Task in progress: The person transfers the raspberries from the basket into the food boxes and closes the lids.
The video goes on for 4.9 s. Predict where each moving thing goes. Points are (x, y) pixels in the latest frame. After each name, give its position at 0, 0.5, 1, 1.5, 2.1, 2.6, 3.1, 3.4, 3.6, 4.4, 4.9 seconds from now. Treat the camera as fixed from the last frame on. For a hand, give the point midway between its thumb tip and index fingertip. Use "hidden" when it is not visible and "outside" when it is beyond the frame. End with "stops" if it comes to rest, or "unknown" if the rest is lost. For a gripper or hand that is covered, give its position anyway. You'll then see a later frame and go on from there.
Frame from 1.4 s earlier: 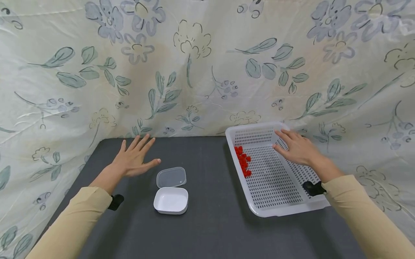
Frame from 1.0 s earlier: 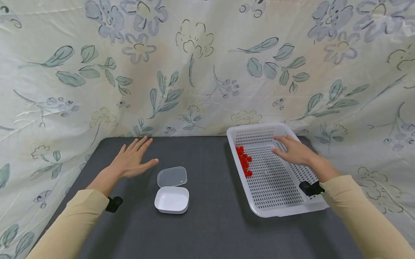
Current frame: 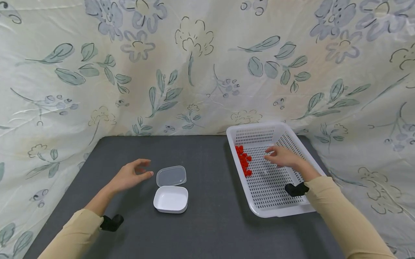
red raspberry: (249, 173) (249, 173) (249, 173) (249, 173) (249, 172) (249, 172) (251, 168) (250, 163) (248, 159) (212, 166) (189, 184)
left hand: (152, 167) (157, 180) (160, 188) (162, 192) stops
right hand: (267, 156) (261, 165) (255, 169) (251, 171) (249, 173) (249, 173) (251, 166) (250, 162) (247, 159) (213, 166) (188, 184)

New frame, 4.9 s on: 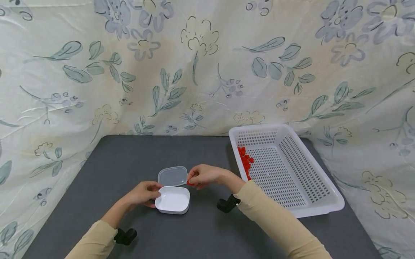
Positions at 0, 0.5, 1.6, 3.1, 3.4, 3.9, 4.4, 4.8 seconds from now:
red raspberry: (190, 183) (172, 198) (166, 205) stops
right hand: (190, 183) (172, 198) (166, 207) (223, 153) (241, 151) (252, 166) (252, 178) (250, 183)

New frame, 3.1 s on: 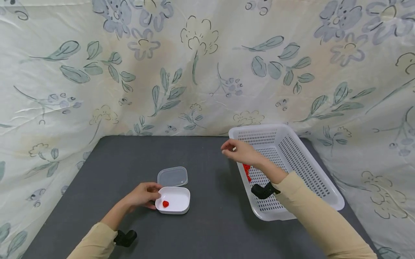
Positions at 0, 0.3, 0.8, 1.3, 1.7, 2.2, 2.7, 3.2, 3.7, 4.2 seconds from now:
red raspberry: (250, 179) (250, 179) (250, 179) (250, 179) (250, 179) (248, 185) (248, 185) (250, 182) (248, 167) (231, 163)
right hand: (224, 152) (242, 151) (252, 165) (253, 177) (250, 182) (248, 183) (246, 184) (249, 179) (249, 164) (232, 165)

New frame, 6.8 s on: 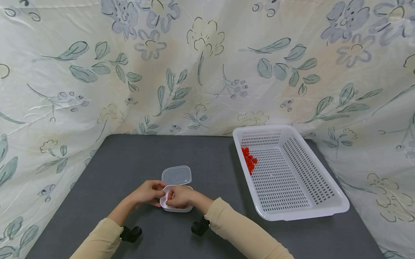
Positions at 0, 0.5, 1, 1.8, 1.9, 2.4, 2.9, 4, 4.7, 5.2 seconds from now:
red raspberry: (251, 173) (251, 173) (251, 173) (251, 173) (251, 173) (251, 173) (251, 173) (251, 174) (252, 174) (253, 162)
right hand: (170, 203) (171, 201) (185, 177) (233, 146) (238, 145) (251, 156) (256, 167) (251, 175) (250, 173) (254, 160)

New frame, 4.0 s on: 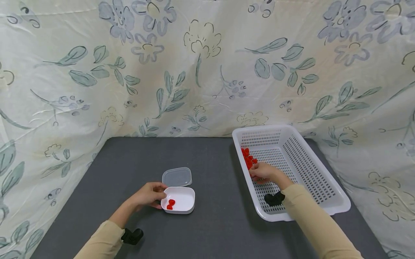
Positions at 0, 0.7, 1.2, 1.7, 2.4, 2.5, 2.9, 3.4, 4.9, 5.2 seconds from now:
red raspberry: (252, 174) (252, 173) (253, 162) (249, 151) (229, 152) (226, 153) (213, 160) (197, 173) (173, 205) (173, 207)
right hand: (251, 174) (250, 172) (254, 160) (249, 149) (228, 151) (225, 152) (213, 160) (196, 172) (172, 205) (173, 205)

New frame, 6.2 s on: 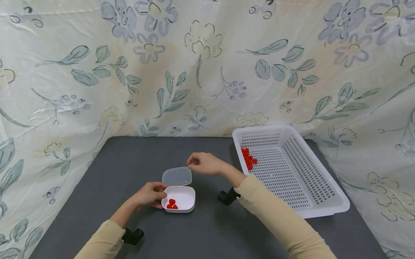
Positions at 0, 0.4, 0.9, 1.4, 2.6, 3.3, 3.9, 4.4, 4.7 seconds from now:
right hand: (189, 167) (216, 149) (241, 144) (250, 154) (254, 168) (250, 170) (249, 169) (250, 167) (252, 162)

